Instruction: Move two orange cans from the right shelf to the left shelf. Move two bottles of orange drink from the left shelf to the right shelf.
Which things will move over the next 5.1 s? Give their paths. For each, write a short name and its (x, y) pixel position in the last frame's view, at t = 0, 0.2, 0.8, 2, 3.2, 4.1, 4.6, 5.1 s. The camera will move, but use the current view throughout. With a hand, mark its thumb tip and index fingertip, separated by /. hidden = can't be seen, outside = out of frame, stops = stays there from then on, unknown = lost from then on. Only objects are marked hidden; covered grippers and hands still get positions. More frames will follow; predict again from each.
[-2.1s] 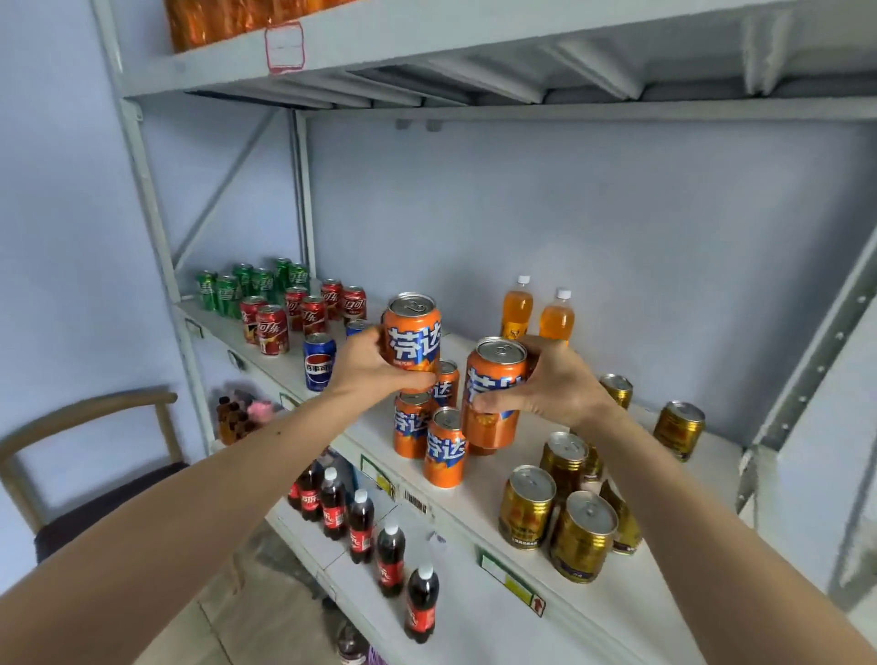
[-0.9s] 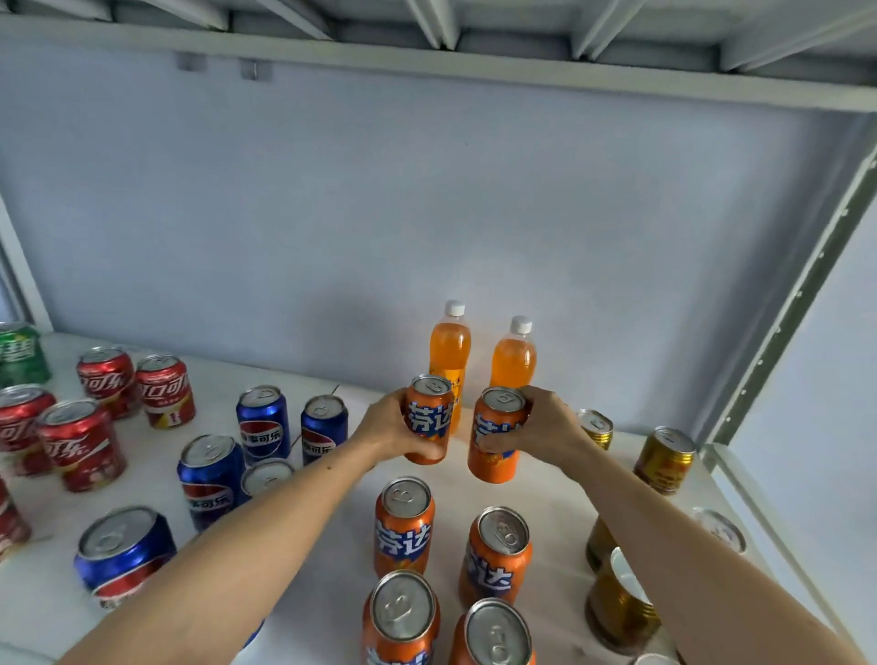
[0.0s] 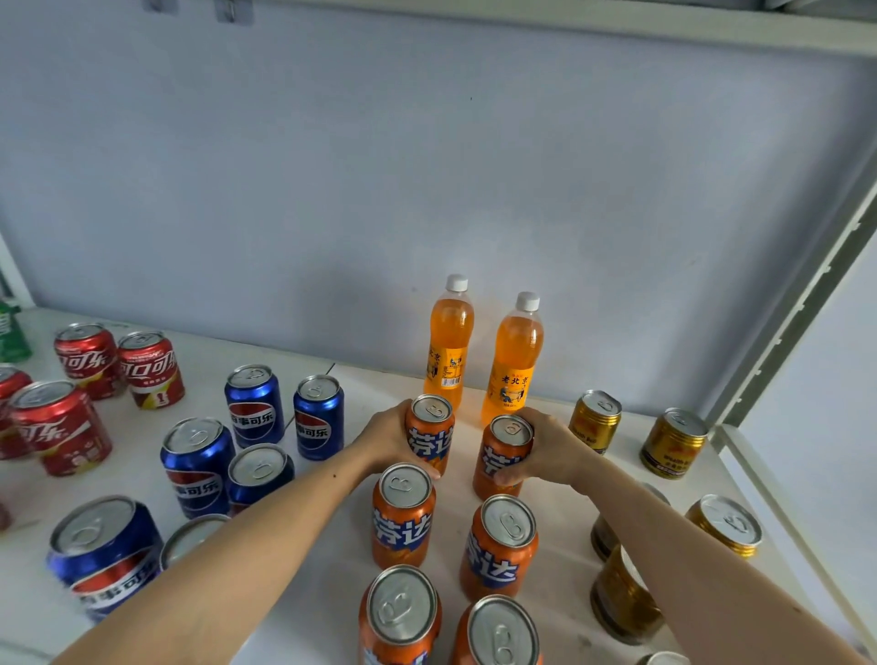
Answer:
orange drink bottle: (448, 346) (448, 346) (448, 346) (444, 314) outside outside outside outside
orange drink bottle: (514, 362) (514, 362) (514, 362) (550, 321) hidden hidden hidden hidden
left hand: (442, 474)/(431, 414) (438, 475)/(428, 412) (416, 382)/(413, 338) (474, 309)/(443, 263) unknown
right hand: (493, 484)/(501, 427) (494, 484)/(502, 425) (508, 366)/(540, 338) (532, 306)/(569, 281) unknown

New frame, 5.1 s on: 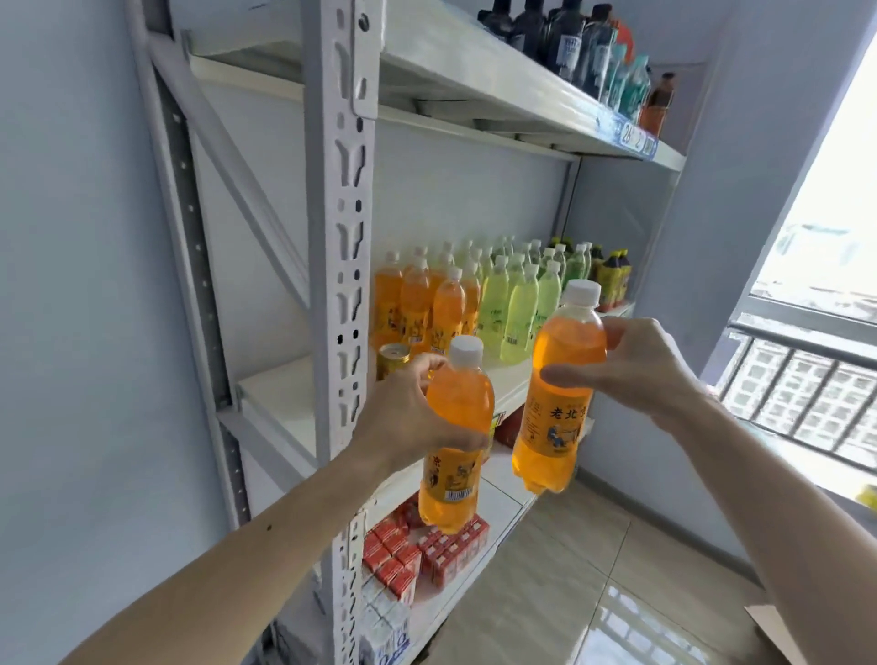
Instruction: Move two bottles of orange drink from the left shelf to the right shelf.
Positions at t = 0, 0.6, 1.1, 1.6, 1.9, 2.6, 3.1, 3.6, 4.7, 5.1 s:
orange drink bottle: (455, 439) (484, 348) (473, 339) stops
orange drink bottle: (560, 391) (533, 317) (506, 324) stops
left hand: (497, 444)/(455, 361) (520, 336)/(472, 310) (502, 326)/(462, 306) (501, 319)/(456, 303) (508, 316)/(458, 299) (573, 289)/(564, 278) (602, 273)/(584, 259) (591, 256)/(579, 241) (581, 264)/(571, 254) (581, 266)/(569, 253)
right hand: (540, 373)/(561, 350) (525, 311)/(531, 295) (502, 318)/(502, 306) (502, 317)/(501, 304) (503, 320)/(500, 307) (571, 295)/(573, 280) (595, 282)/(598, 272) (586, 261)/(587, 256) (591, 275)/(578, 267) (589, 277)/(577, 270)

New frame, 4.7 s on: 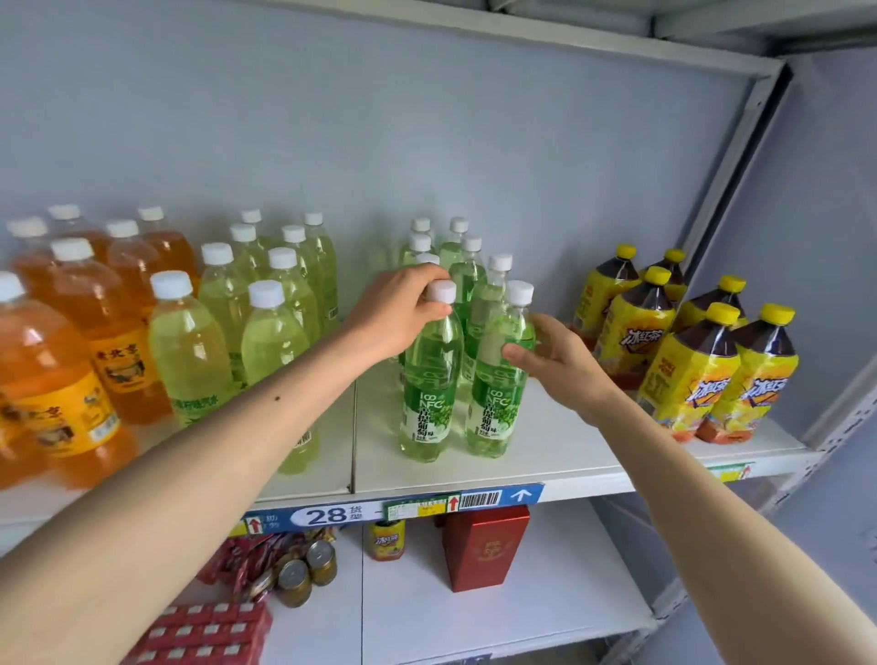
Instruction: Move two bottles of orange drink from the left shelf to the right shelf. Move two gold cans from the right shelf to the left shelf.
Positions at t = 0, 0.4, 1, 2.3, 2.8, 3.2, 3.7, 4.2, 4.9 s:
green drink bottle: (430, 374) (419, 375) (392, 378) hidden hidden hidden hidden hidden hidden
green drink bottle: (500, 373) (496, 374) (453, 380) hidden hidden hidden hidden hidden hidden
left hand: (448, 311)/(448, 280) (434, 314)/(435, 275) (295, 246)/(291, 217) outside outside outside outside outside unknown
right hand: (499, 345)/(515, 318) (498, 350)/(506, 322) (418, 278)/(450, 232) outside outside outside outside outside unknown

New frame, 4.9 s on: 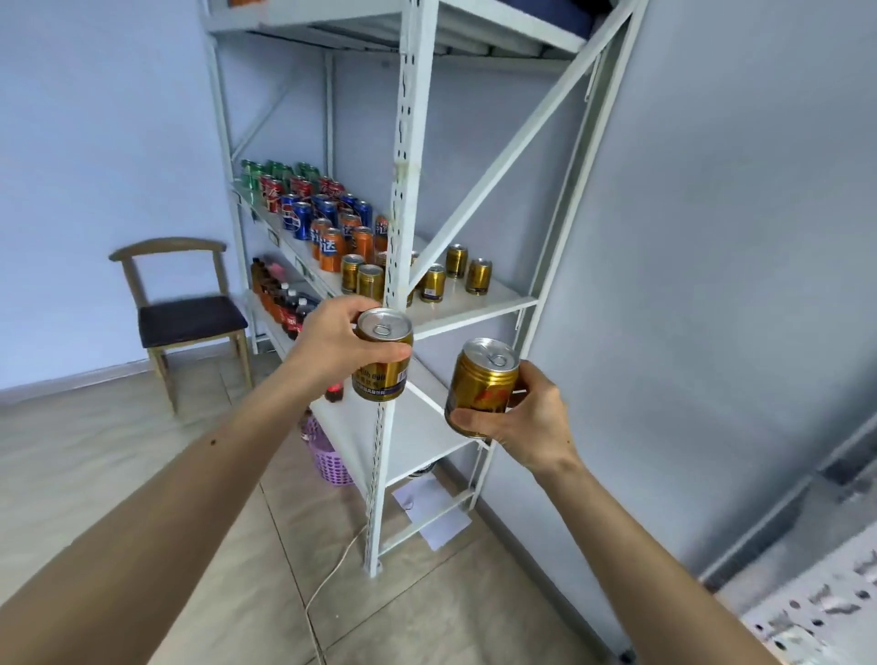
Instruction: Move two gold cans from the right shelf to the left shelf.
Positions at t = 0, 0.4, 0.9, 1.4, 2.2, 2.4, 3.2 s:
gold can: (381, 354) (324, 286) (293, 230) (308, 195) (423, 210) (434, 226) (441, 262)
gold can: (481, 388) (400, 313) (330, 270) (347, 224) (446, 218) (456, 238) (459, 258)
left hand: (410, 347)/(394, 314) (345, 274)/(330, 251) (309, 224)/(303, 209) (318, 191)/(317, 179) (426, 202)/(429, 195) (439, 218)/(439, 213) (441, 259)/(449, 250)
right hand: (454, 419)/(490, 372) (375, 330)/(406, 295) (309, 285)/(338, 257) (320, 229)/(359, 222) (435, 212)/(458, 215) (447, 229)/(475, 232) (447, 253)/(479, 252)

